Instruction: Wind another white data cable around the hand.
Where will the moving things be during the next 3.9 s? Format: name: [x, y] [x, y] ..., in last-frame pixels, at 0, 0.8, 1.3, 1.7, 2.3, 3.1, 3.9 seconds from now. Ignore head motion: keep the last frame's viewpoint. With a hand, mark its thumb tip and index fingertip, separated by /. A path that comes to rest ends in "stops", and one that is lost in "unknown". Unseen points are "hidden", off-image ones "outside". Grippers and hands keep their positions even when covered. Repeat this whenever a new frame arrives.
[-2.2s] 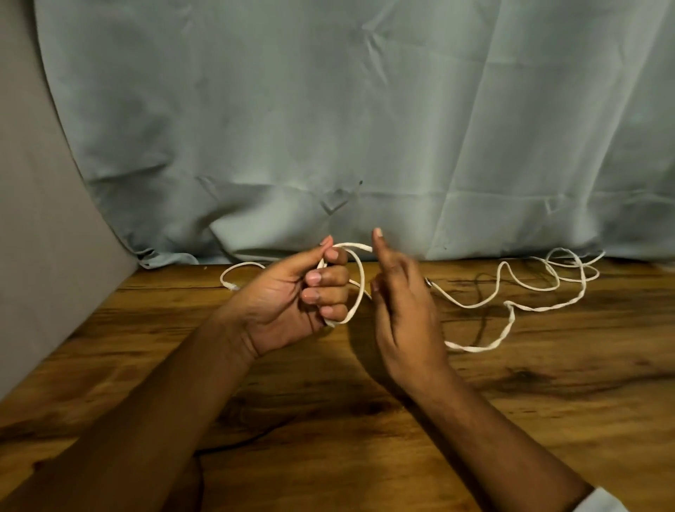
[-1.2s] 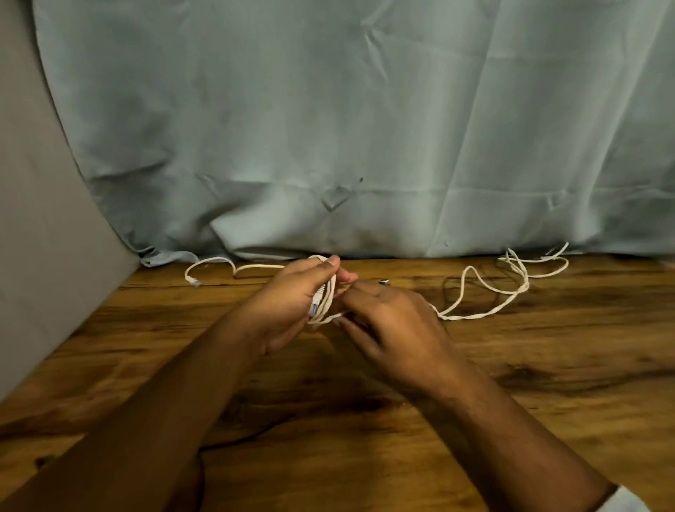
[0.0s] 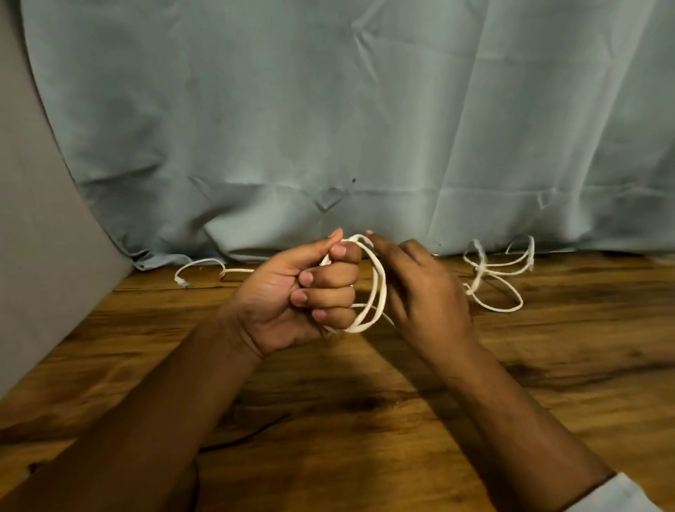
white data cable: [374, 285] [300, 262] [318, 292] [329, 291] [369, 285] [262, 219] [306, 253]
left hand: [346, 237]/[346, 254] [300, 216]/[315, 233] [336, 260]/[342, 289] [350, 265]/[345, 293] [349, 242]/[341, 262] [238, 171]/[254, 183] [325, 227]/[332, 256]
right hand: [385, 275]/[371, 231] [340, 306]/[328, 290] [363, 286]/[347, 270] [369, 263]/[351, 235] [374, 259]/[362, 242] [341, 268]/[334, 245] [347, 224]/[320, 208]

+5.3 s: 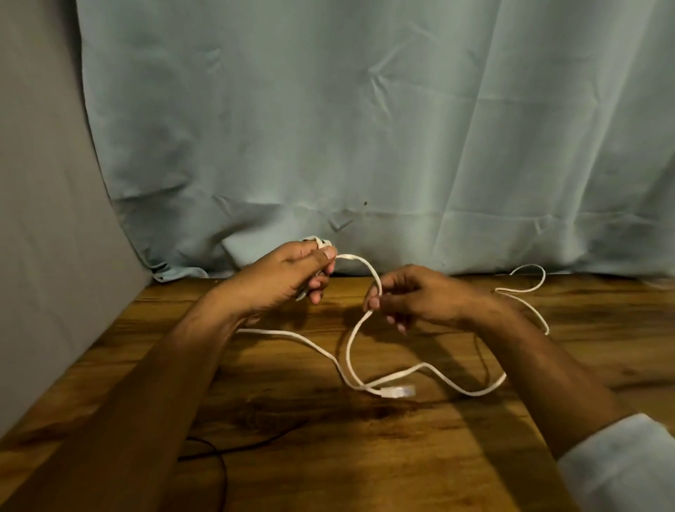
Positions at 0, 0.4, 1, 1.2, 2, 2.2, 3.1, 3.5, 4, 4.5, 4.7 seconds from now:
white data cable: [337, 257] [333, 273] [324, 247] [299, 243] [313, 303] [316, 306] [320, 296] [330, 318] [345, 306] [331, 320] [324, 329]
white data cable: [401, 374] [401, 374] [401, 374] [401, 374] [401, 374] [401, 374] [401, 374] [401, 374] [401, 374] [401, 374] [391, 385]
left hand: [335, 250]/[333, 274] [345, 264]/[342, 289] [314, 210]/[325, 222] [293, 202]/[310, 209] [331, 275]/[339, 300] [335, 279]/[341, 306] [332, 255]/[318, 297] [338, 273]/[322, 301] [349, 282]/[355, 293] [328, 291]/[325, 306] [319, 300]/[315, 313]
right hand: [372, 302]/[366, 310] [381, 272]/[367, 270] [354, 251]/[343, 242] [333, 283]/[341, 296] [346, 303]/[333, 295] [359, 294]/[340, 277] [341, 286]/[329, 258] [337, 289]/[324, 281] [361, 271]/[352, 274] [344, 355]/[355, 308] [360, 385]/[363, 380]

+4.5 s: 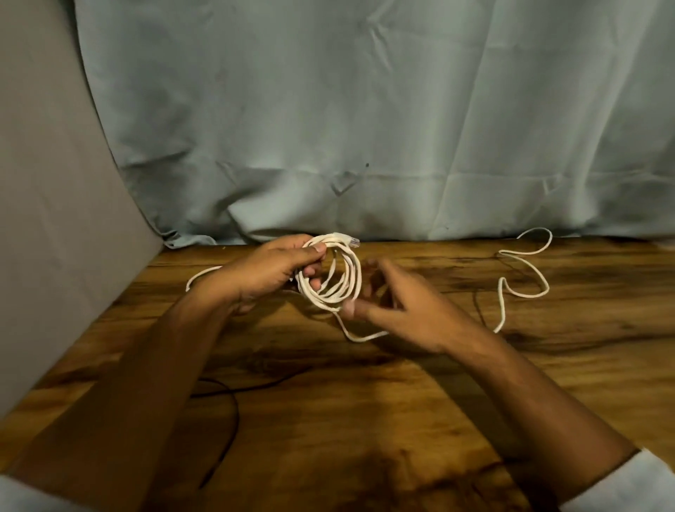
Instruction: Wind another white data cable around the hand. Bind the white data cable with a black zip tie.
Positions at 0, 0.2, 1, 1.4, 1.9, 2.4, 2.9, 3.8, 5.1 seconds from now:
white data cable: [331, 274] [325, 282] [320, 305] [303, 309] [226, 300] [230, 265] [318, 218] [346, 186] [339, 198]
white data cable: [374, 336] [384, 324] [406, 284] stops
black zip tie: [245, 389] [245, 389] [245, 389] [245, 389] [211, 392] [275, 303] [356, 194] [402, 266] [391, 255]
left hand: [328, 247]/[325, 261] [319, 256]/[316, 267] [325, 275]/[332, 287] [300, 271]/[309, 288] [207, 267]/[212, 289] [201, 235]/[212, 256] [295, 193]/[307, 212] [341, 169]/[351, 178] [328, 179]/[337, 183]
right hand: [343, 305]/[355, 264] [359, 334]/[362, 330] [322, 275]/[313, 254] [307, 275]/[307, 275] [286, 379]/[279, 371] [322, 315]/[314, 316] [389, 216]/[377, 190] [361, 196]/[359, 197] [352, 215]/[352, 213]

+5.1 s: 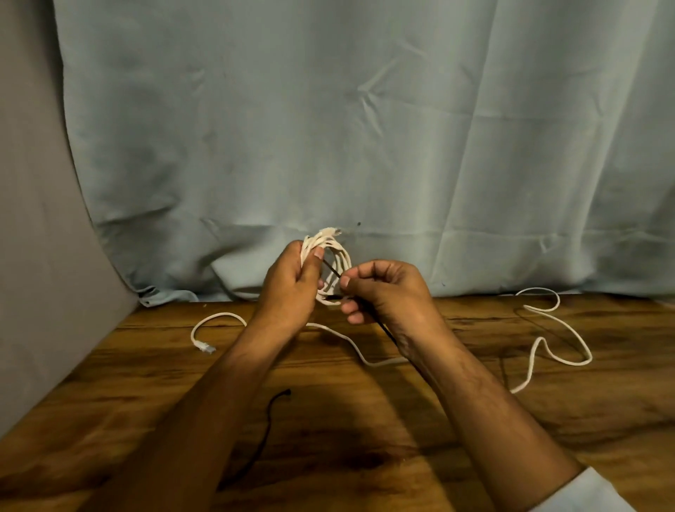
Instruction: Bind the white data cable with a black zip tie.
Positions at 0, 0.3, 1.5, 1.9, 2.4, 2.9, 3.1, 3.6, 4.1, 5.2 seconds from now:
white data cable: [328, 264] [337, 266] [350, 266] [354, 276] [365, 276] [347, 265] [338, 264] [335, 272] [313, 292] [330, 316]
black zip tie: [385, 328] [370, 308] [357, 333] [357, 350] [363, 322] [368, 318] [360, 318] [362, 307] [343, 276] [350, 281]
left hand: [316, 244]/[326, 248] [320, 244]/[336, 247] [328, 250]/[330, 251] [330, 258]/[330, 252] [351, 270]/[358, 261] [339, 258]/[349, 258] [327, 254]/[335, 257] [332, 256]/[334, 249] [302, 261]/[306, 258] [325, 282]/[326, 282]
right hand: [342, 283]/[342, 281] [351, 288]/[349, 288] [338, 286]/[340, 277] [338, 283]/[337, 278] [341, 281]/[337, 274] [335, 284]/[331, 274] [331, 286]/[329, 286] [339, 277]/[339, 279] [360, 278]/[353, 265] [386, 232]/[384, 225]

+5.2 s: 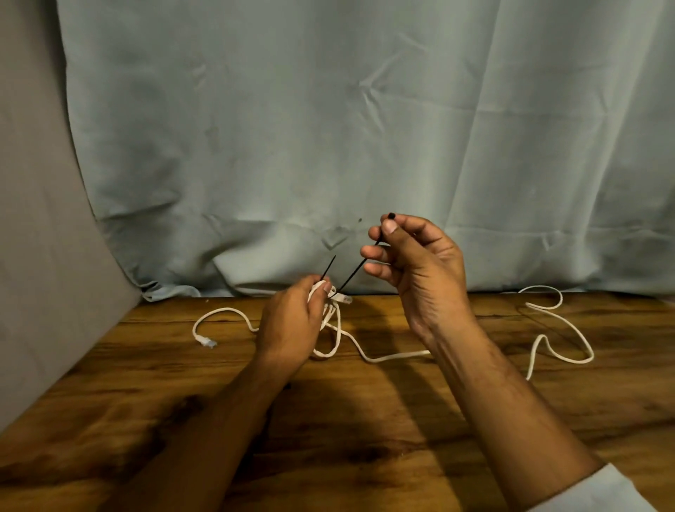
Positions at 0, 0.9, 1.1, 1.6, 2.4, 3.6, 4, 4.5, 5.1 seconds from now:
white data cable: [330, 311] [343, 339] [344, 340] [346, 340] [349, 345] [362, 355] [361, 361] [370, 373] [369, 381]
black zip tie: [350, 277] [364, 372] [364, 373] [366, 378] [367, 387] [392, 391] [392, 394] [385, 324] [385, 311]
left hand: [325, 277]/[327, 278] [343, 328]/[344, 310] [342, 328]/[342, 310] [344, 330]/[344, 312] [348, 335]/[352, 316] [370, 342]/[373, 312] [367, 340]/[366, 320] [375, 344]/[378, 331] [364, 332]/[369, 337]
right hand: [386, 228]/[384, 221] [376, 314]/[374, 309] [373, 318]/[374, 310] [372, 320]/[375, 309] [368, 328]/[365, 313] [379, 322]/[379, 306] [377, 321]/[376, 315] [407, 297]/[407, 297] [374, 328]/[376, 323]

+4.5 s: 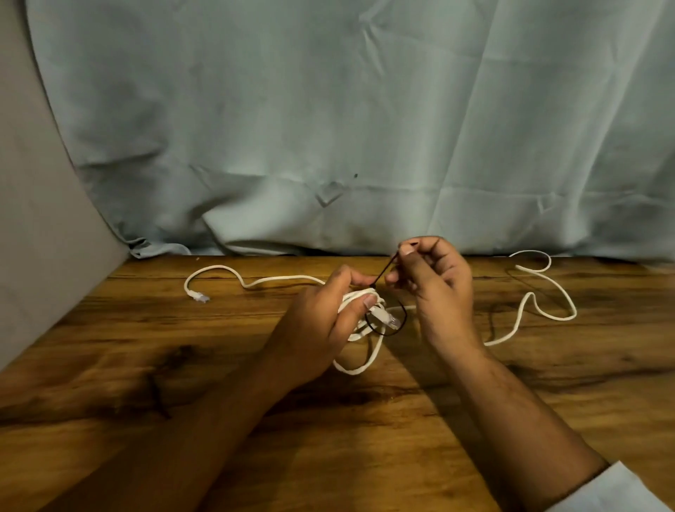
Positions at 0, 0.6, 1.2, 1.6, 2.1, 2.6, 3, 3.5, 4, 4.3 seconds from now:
white data cable: [364, 322] [362, 331] [365, 350] [359, 338] [361, 335] [366, 338] [372, 343] [377, 337] [373, 345] [376, 344]
black zip tie: [380, 277] [380, 264] [393, 258] [397, 241] [400, 225] [391, 225] [386, 228] [397, 227] [374, 231] [375, 241]
left hand: [369, 294]/[372, 283] [358, 284]/[363, 289] [368, 300]/[371, 310] [355, 289]/[358, 303] [356, 284]/[357, 300] [377, 310]/[379, 294] [380, 312]/[382, 306] [384, 314]/[378, 288] [376, 318]/[371, 298] [378, 312]/[375, 294]
right hand: [403, 251]/[403, 249] [369, 281]/[371, 275] [382, 268]/[375, 274] [367, 279]/[363, 290] [369, 276]/[363, 285] [372, 279]/[371, 286] [371, 284]/[368, 291] [379, 276]/[374, 285] [374, 285]/[371, 293] [373, 300]/[374, 299]

